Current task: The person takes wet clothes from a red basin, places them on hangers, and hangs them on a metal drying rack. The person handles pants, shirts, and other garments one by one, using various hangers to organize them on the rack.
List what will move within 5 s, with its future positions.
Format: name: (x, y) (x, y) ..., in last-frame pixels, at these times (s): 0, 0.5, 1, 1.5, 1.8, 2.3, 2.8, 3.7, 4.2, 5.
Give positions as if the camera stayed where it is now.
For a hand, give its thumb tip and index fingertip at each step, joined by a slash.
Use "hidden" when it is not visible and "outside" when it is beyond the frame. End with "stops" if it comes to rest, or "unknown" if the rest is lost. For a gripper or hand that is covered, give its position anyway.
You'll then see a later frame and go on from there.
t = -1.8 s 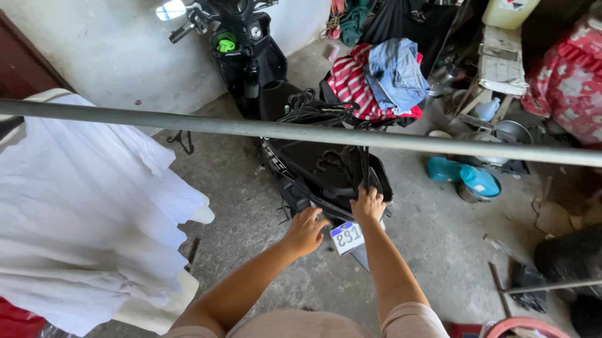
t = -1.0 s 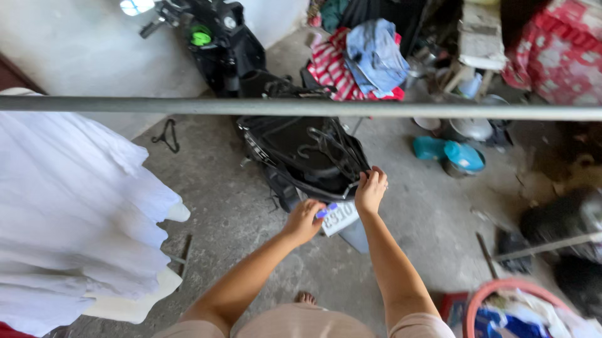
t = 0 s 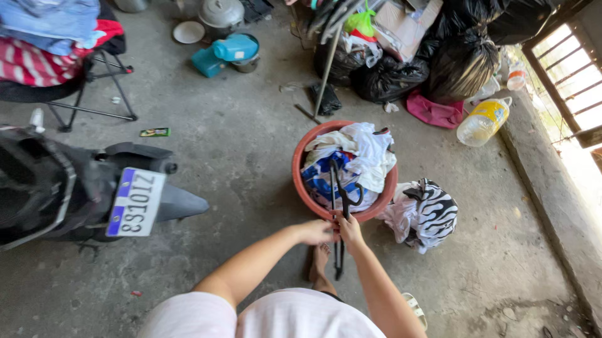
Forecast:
black plastic hanger: (340, 208) (362, 199) (366, 183) (354, 168) (272, 166) (170, 206) (184, 230) (181, 211) (75, 284) (65, 337)
blue and white jersey: (329, 178) (319, 176) (326, 178) (319, 189) (259, 220) (196, 261) (149, 312) (172, 291) outside outside
left hand: (334, 239)/(336, 229) (326, 194)/(319, 186) (327, 179)/(322, 177) (305, 155)/(314, 160) (257, 170)/(263, 177) (185, 274)/(173, 269) (112, 271)/(105, 265) (121, 298)/(128, 279) (65, 299)/(66, 299) outside
right hand: (338, 211)/(333, 212) (364, 207)/(357, 217) (366, 210)/(365, 205) (345, 201)/(348, 189) (282, 205)/(281, 190) (179, 218)/(179, 219) (197, 261)/(191, 230) (195, 222)/(190, 216) (142, 284)/(122, 278) (119, 282)/(119, 270)

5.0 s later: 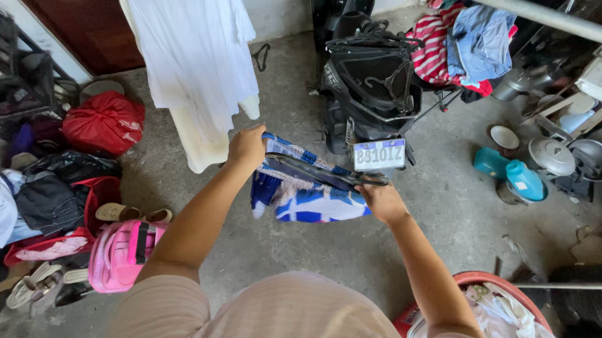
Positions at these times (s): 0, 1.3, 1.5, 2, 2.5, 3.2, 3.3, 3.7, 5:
black plastic hanger: (325, 172) outside outside outside stops
blue and white jersey: (309, 188) (288, 76) (251, 65) (180, 15) (187, 26) stops
bunch of black hangers: (372, 44) (372, 44) (372, 44) (372, 44) (372, 44) (372, 44) (372, 44) (365, 51) (366, 62)
left hand: (265, 138)/(265, 133) (288, 55)/(282, 46) (241, 29)/(231, 17) outside (269, 74)/(272, 59) (317, 85)/(322, 70) (320, 86)/(324, 71) (319, 94)/(322, 80) (319, 88)/(322, 82)
right hand: (358, 188)/(362, 184) outside outside (208, 13)/outside (302, 72)/(308, 58) (340, 73)/(352, 47) (336, 72)/(353, 44) (338, 64)/(366, 45) (355, 79)/(355, 73)

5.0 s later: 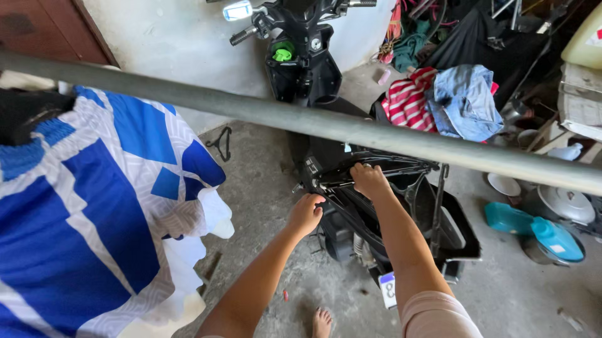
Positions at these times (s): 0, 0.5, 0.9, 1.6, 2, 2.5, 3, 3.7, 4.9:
bunch of black hangers: (376, 171) (370, 184) (383, 224) (487, 321) outside outside outside outside outside
left hand: (320, 208)/(322, 199) (320, 209)/(320, 204) (374, 233)/(366, 215) (442, 316)/(454, 280) (488, 331)/(520, 316) outside outside outside outside
right hand: (358, 181)/(357, 174) (376, 214)/(364, 203) (382, 258)/(372, 247) outside/(539, 294) outside outside outside outside outside

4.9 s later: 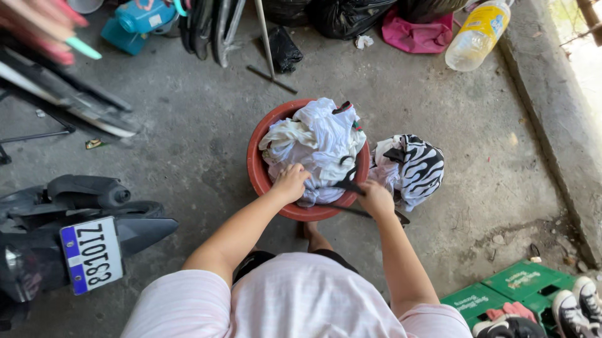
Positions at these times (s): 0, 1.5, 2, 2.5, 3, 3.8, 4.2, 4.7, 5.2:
black plastic hanger: (356, 194) (337, 169) (350, 149) (358, 183) (347, 145) (337, 179) (314, 94) (178, 216) (149, 267)
cream white garment: (306, 164) (313, 187) (305, 154) (307, 145) (315, 169) (289, 145) (253, 153) (224, 268) outside
left hand: (302, 186)/(309, 179) (330, 181)/(335, 164) (287, 143)/(308, 141) (263, 110)/(288, 98) (321, 169)/(314, 155) (255, 109)/(268, 106) (174, 144)/(180, 137) (201, 261)/(174, 253) outside
right hand: (356, 194)/(357, 188) (347, 188)/(348, 183) (350, 166)/(350, 151) (335, 166)/(333, 158) (336, 139)/(341, 142) (316, 166)/(320, 137) (314, 123)/(308, 121) (204, 246)/(194, 232) (176, 267)/(160, 268)

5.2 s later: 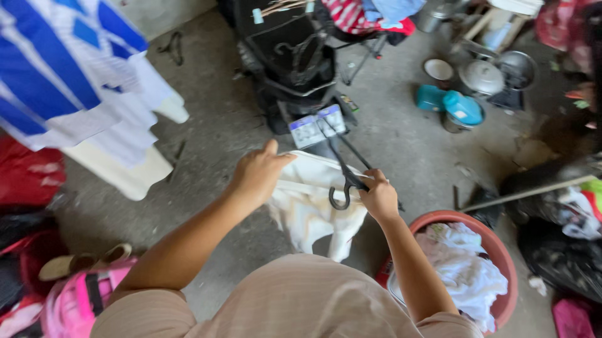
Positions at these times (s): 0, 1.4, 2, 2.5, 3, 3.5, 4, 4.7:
black plastic hanger: (356, 174) (278, 161) (264, 108) (165, 105) (148, 73) outside outside hidden
cream white garment: (315, 202) (228, 197) (237, 159) (196, 161) (164, 123) (165, 79) (122, 65) (103, 59)
left hand: (277, 169)/(293, 161) (226, 151)/(238, 142) (211, 111)/(214, 85) (120, 117)/(113, 89) (112, 64)/(108, 33) (108, 43)/(82, 16) (72, 75)/(52, 63) (280, 179)/(285, 175)
right hand: (360, 192)/(357, 181) (285, 171)/(282, 175) (269, 173)/(258, 157) (246, 112)/(249, 104) (186, 84)/(185, 67) (115, 14)/outside outside (311, 178)/(317, 170)

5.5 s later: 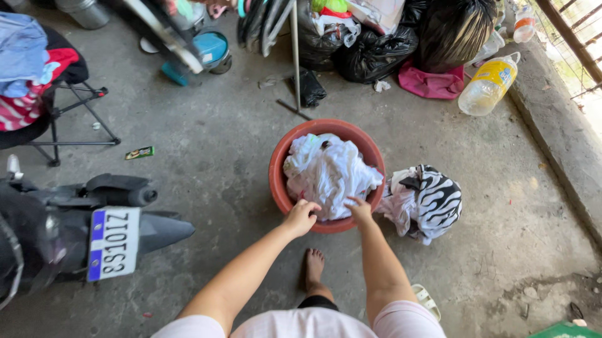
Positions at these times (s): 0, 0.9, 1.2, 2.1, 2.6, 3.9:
white garment with green and red trim: (334, 174) (315, 167) (305, 171) (252, 220) (196, 211) (217, 165)
left hand: (316, 215)/(319, 207) (316, 144)/(323, 143) (255, 147)/(256, 144) (216, 193)/(221, 185) (193, 170)/(194, 165) (172, 165)/(186, 155)
right hand: (341, 203)/(345, 194) (335, 200)/(355, 168) (355, 164)/(350, 157) (235, 166)/(240, 147) (212, 209)/(230, 180) (270, 128)/(260, 104)

